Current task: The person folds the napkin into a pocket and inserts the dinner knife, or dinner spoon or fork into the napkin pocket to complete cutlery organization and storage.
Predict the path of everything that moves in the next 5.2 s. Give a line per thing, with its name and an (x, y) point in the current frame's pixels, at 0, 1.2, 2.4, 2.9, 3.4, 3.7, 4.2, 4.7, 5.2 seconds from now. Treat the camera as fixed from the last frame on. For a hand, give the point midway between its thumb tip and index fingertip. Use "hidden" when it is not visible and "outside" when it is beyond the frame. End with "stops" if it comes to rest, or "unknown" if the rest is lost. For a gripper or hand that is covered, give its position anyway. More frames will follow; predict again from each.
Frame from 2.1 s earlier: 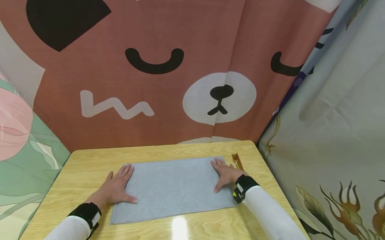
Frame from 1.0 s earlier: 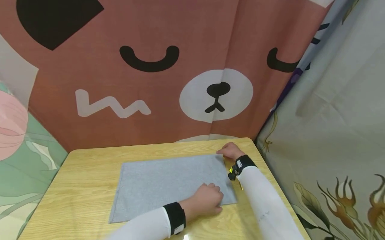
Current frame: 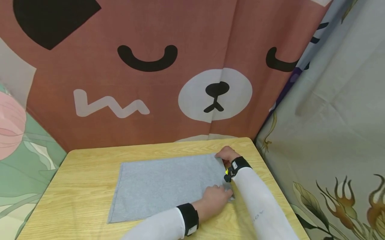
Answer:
grey cloth napkin: (171, 186) (180, 185) (191, 182) (184, 187) (178, 190) (176, 193) stops
left hand: (228, 197) (231, 199) (212, 196) (183, 213) (167, 219) (161, 221) (154, 222) stops
right hand: (218, 158) (230, 153) (211, 135) (184, 148) (170, 151) (161, 155) (154, 165) (156, 166) (162, 165)

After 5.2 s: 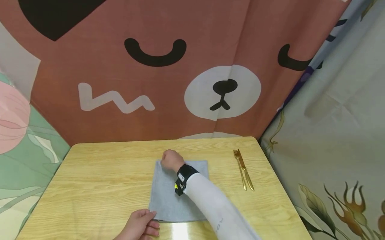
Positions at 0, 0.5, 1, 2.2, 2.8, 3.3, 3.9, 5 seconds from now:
right hand: (166, 162) (170, 162) (167, 162) (196, 169) (193, 172) (195, 188) (197, 188) (194, 208)

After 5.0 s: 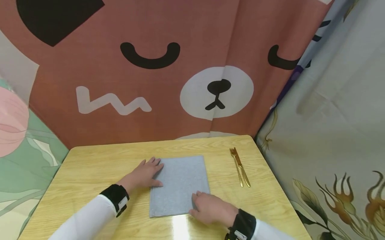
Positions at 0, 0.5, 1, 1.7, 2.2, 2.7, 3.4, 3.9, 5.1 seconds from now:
left hand: (165, 176) (160, 175) (158, 177) (154, 187) (153, 198) (155, 220) (161, 225) (166, 197) (158, 193)
right hand: (192, 205) (196, 203) (200, 192) (204, 179) (202, 171) (193, 165) (187, 163) (185, 169) unknown

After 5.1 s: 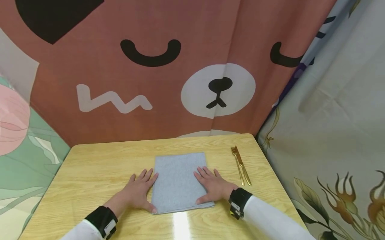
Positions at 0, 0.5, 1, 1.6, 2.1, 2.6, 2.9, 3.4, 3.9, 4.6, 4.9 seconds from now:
left hand: (159, 191) (158, 192) (158, 199) (179, 200) (193, 206) (193, 205) (188, 206) (177, 204) (178, 195) (192, 173) (185, 167)

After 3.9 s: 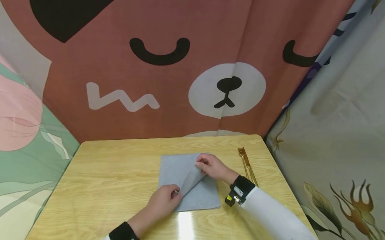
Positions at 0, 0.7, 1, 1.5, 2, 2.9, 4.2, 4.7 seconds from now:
left hand: (183, 195) (198, 173) (191, 168) (181, 157) (165, 154) (162, 158) (167, 190) (166, 193)
right hand: (198, 165) (201, 170) (204, 168) (206, 178) (207, 197) (206, 207) (198, 160) unknown

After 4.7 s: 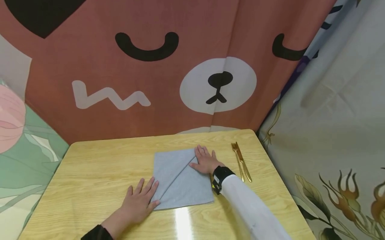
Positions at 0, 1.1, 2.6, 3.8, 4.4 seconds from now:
left hand: (160, 192) (161, 192) (153, 156) (160, 153) (159, 153)

